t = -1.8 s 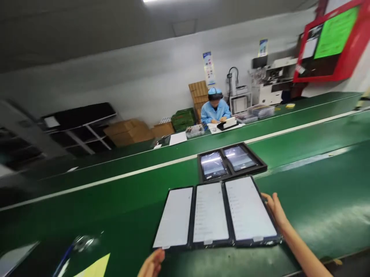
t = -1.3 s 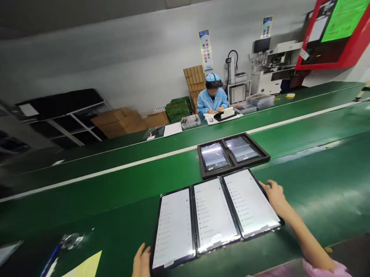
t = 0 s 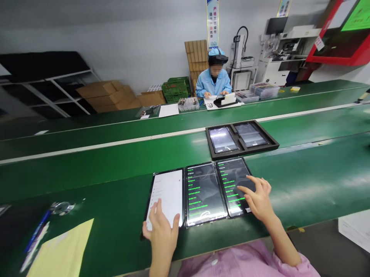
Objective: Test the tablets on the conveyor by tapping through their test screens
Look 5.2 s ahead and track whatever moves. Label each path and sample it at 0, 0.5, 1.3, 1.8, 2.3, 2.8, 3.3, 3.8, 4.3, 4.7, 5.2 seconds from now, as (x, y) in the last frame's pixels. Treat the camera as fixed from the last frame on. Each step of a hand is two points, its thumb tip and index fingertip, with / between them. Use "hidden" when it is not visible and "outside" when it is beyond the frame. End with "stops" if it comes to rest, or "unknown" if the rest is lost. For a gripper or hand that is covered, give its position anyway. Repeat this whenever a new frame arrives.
left hand: (174, 212)/(160, 200) (192, 211)/(185, 199) (160, 214)/(158, 209) (154, 217)/(150, 211) (184, 203)/(183, 197) (172, 203)/(166, 203) (160, 191)/(158, 195) (184, 179)/(180, 178) (171, 178)/(169, 183) (173, 178)/(172, 182) (175, 177)/(174, 179)
right hand: (246, 192)/(238, 188) (239, 193)/(233, 188) (246, 191)/(241, 185) (245, 189)/(240, 183) (241, 187)/(239, 180) (247, 188)/(245, 179) (228, 177)/(225, 172) (204, 176)/(202, 167) (229, 166)/(227, 163) (219, 169)/(218, 166) (230, 157)/(227, 161)

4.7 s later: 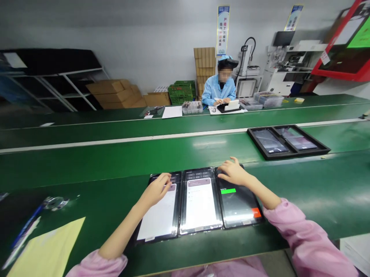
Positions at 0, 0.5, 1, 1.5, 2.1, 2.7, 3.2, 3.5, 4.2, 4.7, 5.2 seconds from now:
left hand: (170, 181)/(169, 185) (172, 181)/(171, 182) (181, 167)/(177, 172) (191, 162)/(183, 172) (212, 157)/(207, 169) (207, 170)/(204, 170) (175, 174)/(175, 175) (160, 185)/(165, 178) (156, 184)/(163, 177) (142, 219)/(147, 201) (150, 205)/(151, 195)
right hand: (217, 175)/(217, 172) (229, 164)/(227, 168) (241, 161)/(235, 165) (238, 161)/(234, 167) (230, 162)/(236, 168) (229, 165)/(236, 167) (233, 162)/(237, 166) (235, 185)/(232, 177) (213, 180)/(214, 168) (218, 205)/(218, 191) (255, 190)/(253, 181)

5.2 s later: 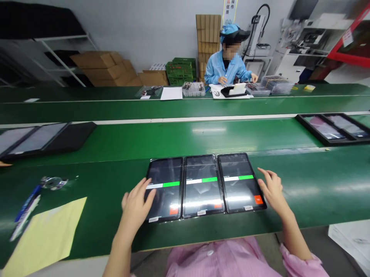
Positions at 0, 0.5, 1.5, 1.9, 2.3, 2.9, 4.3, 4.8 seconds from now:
left hand: (152, 189)/(151, 179) (180, 166)/(179, 159) (181, 167)/(175, 163) (202, 160)/(202, 152) (217, 165)/(213, 155) (218, 164)/(212, 157) (133, 213)/(133, 195) (137, 219)/(131, 196)
right hand: (257, 177)/(255, 169) (252, 166)/(249, 164) (251, 166)/(249, 163) (251, 164)/(249, 163) (251, 165)/(248, 163) (251, 165)/(248, 163) (242, 193)/(236, 190) (189, 233)/(189, 211)

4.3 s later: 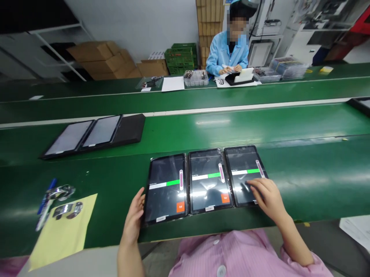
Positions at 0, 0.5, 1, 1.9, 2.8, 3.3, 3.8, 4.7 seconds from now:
black foam tray with three tablets: (209, 180) (209, 180) (209, 180) (209, 180) (209, 180) (208, 174) (237, 134) (274, 113)
black foam tray with two tablets: (102, 131) (102, 131) (102, 131) (102, 131) (102, 131) (102, 131) (102, 131) (161, 131)
left hand: (143, 206)/(142, 188) (147, 212)/(141, 190) (143, 191)/(137, 181) (186, 157)/(187, 152) (224, 159)/(222, 151) (140, 204)/(152, 199) (187, 145)/(197, 147) (187, 151)/(187, 150)
right hand: (252, 187)/(245, 184) (198, 226)/(197, 204) (245, 207)/(242, 197) (259, 154)/(256, 152) unknown

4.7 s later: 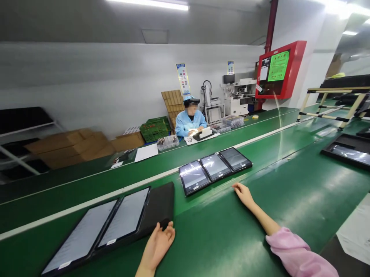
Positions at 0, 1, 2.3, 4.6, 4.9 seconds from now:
black foam tray with two tablets: (124, 218) (201, 250) (213, 243) stops
left hand: (163, 225)/(163, 225) outside outside (191, 242)/(187, 216) (176, 239)/(178, 230)
right hand: (234, 188)/(232, 188) (249, 232)/(243, 225) (214, 263)/(208, 251) unknown

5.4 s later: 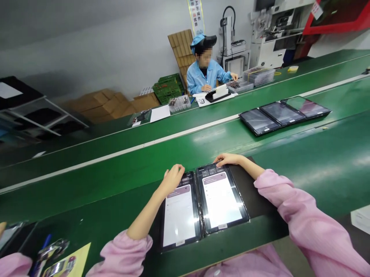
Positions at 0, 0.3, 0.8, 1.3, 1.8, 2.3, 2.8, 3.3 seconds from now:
left hand: (182, 167)/(185, 171) (195, 167)/(191, 175) (186, 176)/(189, 171) (191, 175)/(191, 172) (189, 179)/(193, 171) (189, 174)/(193, 174) (173, 215)/(182, 210) (182, 218)/(183, 202)
right hand: (217, 167)/(214, 165) (215, 165)/(216, 166) (214, 162)/(216, 164) (216, 166)/(215, 163) (214, 161)/(216, 162) (214, 158)/(215, 162) (235, 210)/(227, 206) (239, 189)/(232, 180)

